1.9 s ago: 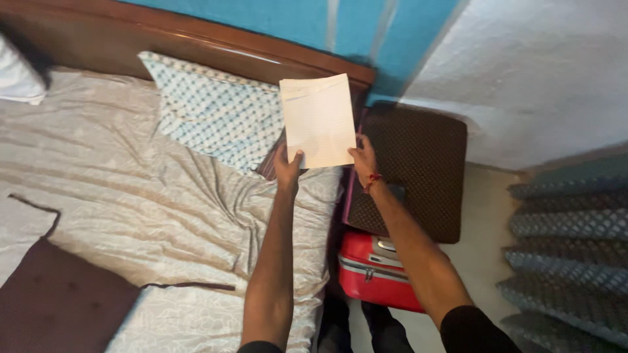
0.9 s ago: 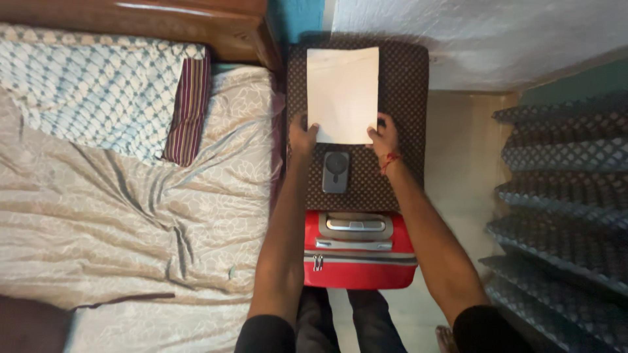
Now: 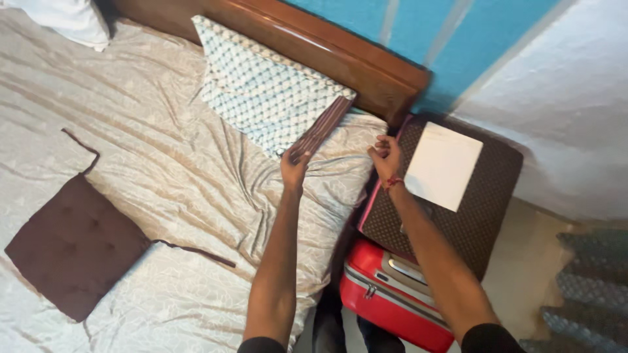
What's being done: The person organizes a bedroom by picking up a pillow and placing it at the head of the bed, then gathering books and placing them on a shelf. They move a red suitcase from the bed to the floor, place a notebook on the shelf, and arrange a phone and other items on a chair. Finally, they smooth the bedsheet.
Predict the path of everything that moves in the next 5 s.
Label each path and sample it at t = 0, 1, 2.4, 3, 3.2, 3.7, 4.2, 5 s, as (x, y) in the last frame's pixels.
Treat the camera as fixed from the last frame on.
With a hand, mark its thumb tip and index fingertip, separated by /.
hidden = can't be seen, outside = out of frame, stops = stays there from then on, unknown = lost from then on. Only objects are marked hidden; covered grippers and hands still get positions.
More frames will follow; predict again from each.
blue and white patterned pillow: (270, 93) (270, 102) (302, 110) (319, 89) stops
brown cushion with ties: (77, 247) (77, 247) (77, 247) (77, 247) (77, 247) (77, 247) (69, 196) (43, 191)
left hand: (309, 153)/(299, 144) (292, 154)/(269, 139) (291, 146)/(284, 137) (211, 167)/(198, 160) (173, 187)/(159, 182) (133, 211)/(125, 215) (104, 211)/(99, 221) (49, 232)/(46, 228)
right hand: (367, 148)/(376, 137) (321, 114)/(334, 105) (338, 119)/(362, 106) (245, 151)/(250, 134) (211, 162)/(213, 144) (165, 182)/(166, 164) (135, 195)/(124, 173) (135, 196)/(114, 185)

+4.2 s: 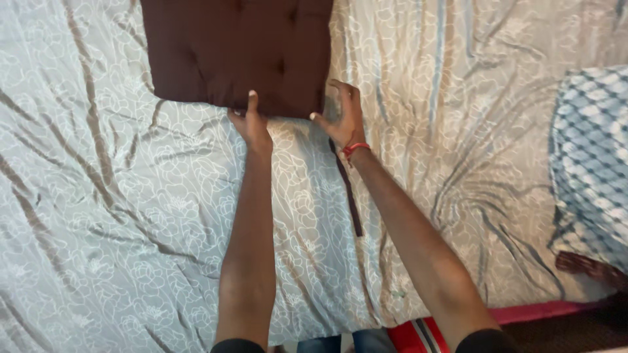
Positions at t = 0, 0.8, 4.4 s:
brown cushion with ties: (238, 49) (234, 24) hidden
left hand: (253, 94)/(232, 96) (182, 81)/(179, 67) outside
right hand: (313, 116)/(331, 77) (310, 115)/(302, 82) (452, 55)/(484, 39)

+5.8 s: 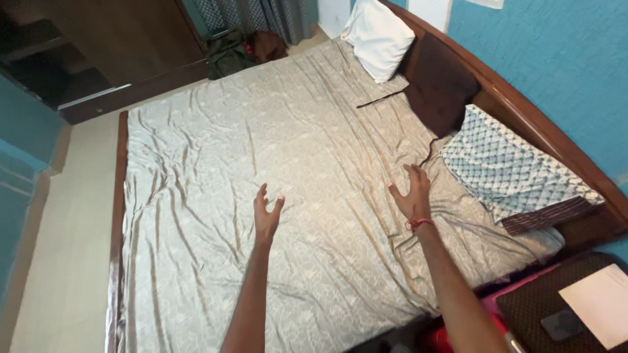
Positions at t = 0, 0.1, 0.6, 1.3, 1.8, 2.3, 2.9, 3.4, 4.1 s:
left hand: (283, 197)/(264, 184) (269, 208)/(251, 195) (199, 273)/(179, 263) (98, 340)/(79, 325) (50, 341)/(35, 325) (63, 306)/(56, 286) (74, 298)/(76, 276) (48, 305)/(54, 282) (18, 282)/(32, 260)
right hand: (392, 187)/(406, 166) (383, 192)/(396, 171) (313, 231)/(322, 210) (219, 304)/(230, 281) (192, 300)/(203, 278) (168, 322)/(180, 302) outside/(149, 347) outside outside/(59, 352)

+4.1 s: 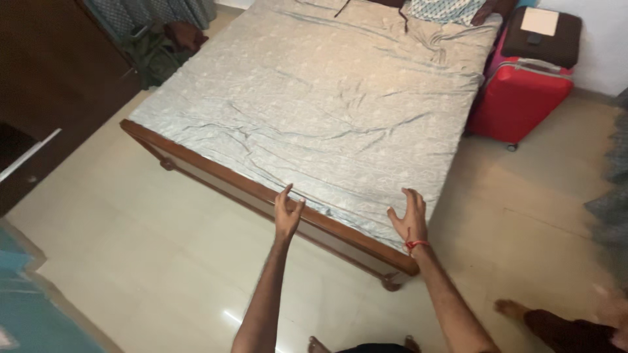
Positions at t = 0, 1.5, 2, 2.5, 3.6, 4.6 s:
grey floral bedsheet: (329, 93) (329, 93) (329, 93) (311, 144) (315, 150) (316, 151)
left hand: (304, 199)/(291, 184) (285, 179)/(283, 162) (315, 201)/(317, 186) (327, 202)/(330, 193) (331, 205)/(332, 195) (334, 193)/(334, 192)
right hand: (390, 209)/(404, 189) (343, 212)/(359, 199) (362, 217)/(372, 207) (371, 222)/(376, 215) (367, 220)/(371, 215) (368, 212)/(371, 213)

